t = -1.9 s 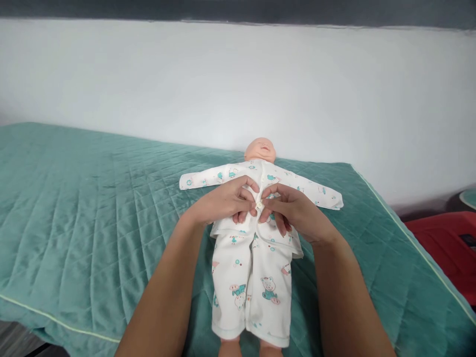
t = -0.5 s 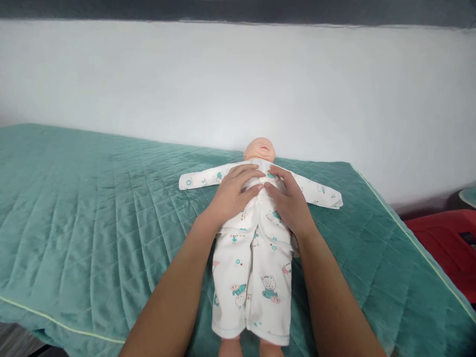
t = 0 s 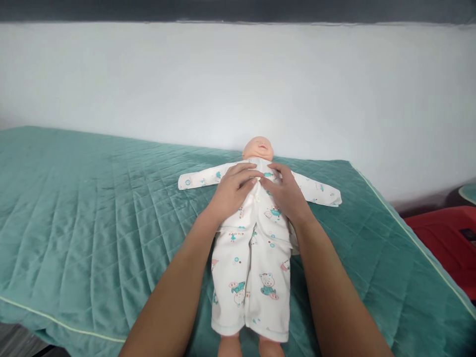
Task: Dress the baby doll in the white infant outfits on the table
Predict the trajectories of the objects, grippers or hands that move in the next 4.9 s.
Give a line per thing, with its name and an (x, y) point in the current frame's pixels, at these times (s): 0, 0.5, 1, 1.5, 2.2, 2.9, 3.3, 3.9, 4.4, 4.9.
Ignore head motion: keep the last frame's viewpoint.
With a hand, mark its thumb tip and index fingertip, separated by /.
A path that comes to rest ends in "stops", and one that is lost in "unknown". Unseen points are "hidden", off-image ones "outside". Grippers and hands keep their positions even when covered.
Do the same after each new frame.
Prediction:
left hand: (255, 179)/(265, 177) (257, 169)/(265, 157) (259, 167)/(264, 158) (259, 167)/(266, 164) (258, 168)/(265, 165) (250, 177)/(265, 173) (249, 177)/(264, 173) (243, 173)/(252, 166) (215, 214)/(225, 210) (217, 230)/(222, 229)
right hand: (263, 177)/(268, 167) (261, 178)/(264, 162) (263, 173)/(261, 162) (260, 174)/(256, 162) (265, 170)/(258, 164) (266, 180)/(265, 168) (269, 179)/(268, 173) unknown

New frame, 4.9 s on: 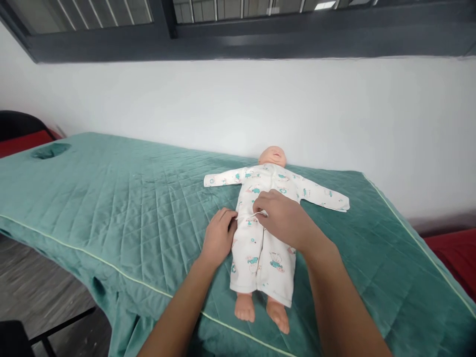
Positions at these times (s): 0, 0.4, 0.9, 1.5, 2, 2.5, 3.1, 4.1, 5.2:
baby doll in white printed pajamas: (264, 221) (266, 222) (265, 222) (266, 221) (266, 219) (267, 225) (268, 228) (268, 226) (273, 233)
left hand: (235, 220)/(240, 219) (233, 227)/(238, 228) (218, 192)/(218, 176) (207, 186)/(208, 170) (203, 189)/(203, 176) (229, 292)/(235, 278) (231, 288)/(236, 285) (259, 296)/(265, 291) (265, 321)/(273, 315)
right hand: (264, 213)/(261, 219) (270, 219)/(266, 227) (262, 218)/(261, 226) (304, 189)/(310, 180) (321, 206)/(329, 196) (295, 307)/(293, 284) (259, 285)/(252, 285) (284, 309)/(285, 300) (310, 341)/(305, 338)

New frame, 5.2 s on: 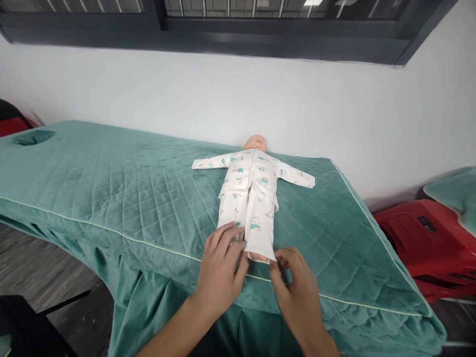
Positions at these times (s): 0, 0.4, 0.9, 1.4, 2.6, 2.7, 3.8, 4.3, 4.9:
baby doll in white printed pajamas: (250, 191) (249, 190) (249, 189) (249, 189) (248, 191) (248, 190) (247, 192) (248, 191) (250, 180)
left hand: (243, 251)/(249, 247) (243, 255)/(248, 251) (252, 254)/(255, 246) (248, 254)/(249, 245) (239, 249)/(248, 246) (240, 251)/(249, 247) (217, 220)/(216, 213) (237, 165)/(239, 170) (239, 157)/(239, 162)
right hand: (273, 259)/(270, 258) (264, 260)/(261, 257) (266, 261)/(260, 257) (260, 261)/(255, 254) (258, 259)/(257, 259) (258, 259)/(257, 259) (287, 217)/(290, 210) (271, 172)/(268, 173) (271, 164)/(270, 167)

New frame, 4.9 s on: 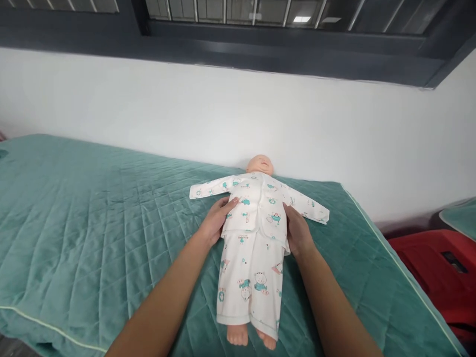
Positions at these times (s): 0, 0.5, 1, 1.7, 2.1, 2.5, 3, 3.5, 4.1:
left hand: (239, 198)/(239, 200) (233, 203)/(224, 216) (235, 210)/(222, 222) (239, 235)/(235, 236) (241, 227)/(239, 233) (248, 227)/(253, 229) (218, 198)/(221, 193) (192, 196)/(195, 182) (182, 199)/(185, 186)
right hand: (279, 204)/(278, 205) (281, 208)/(282, 204) (286, 208)/(287, 209) (260, 236)/(261, 228) (265, 233)/(265, 235) (264, 232)/(262, 233) (272, 226)/(269, 230) (307, 215)/(315, 205) (312, 216)/(323, 207)

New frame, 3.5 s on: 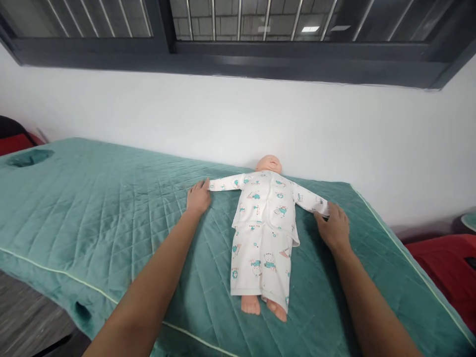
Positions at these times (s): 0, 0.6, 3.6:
left hand: (207, 190)/(209, 178) (198, 193)/(200, 182) outside

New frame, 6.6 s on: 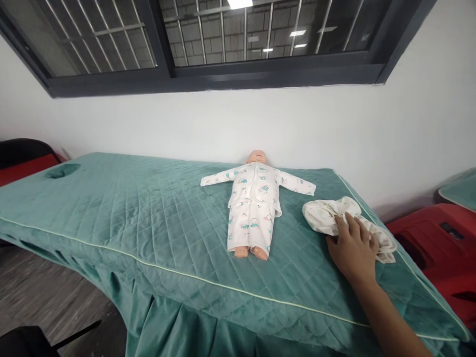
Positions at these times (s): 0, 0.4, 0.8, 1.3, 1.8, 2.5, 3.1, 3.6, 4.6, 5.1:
crumpled cream infant outfit: (348, 223) (349, 224) (359, 240) stops
right hand: (332, 231)/(336, 215) (338, 234)/(336, 213) (280, 183)/(280, 168) (262, 166)/(263, 160) (267, 152)/(258, 151) (268, 153)/(258, 151) (267, 153)/(257, 152) (269, 151)/(262, 149) (262, 164)/(263, 160) (259, 165)/(258, 161)

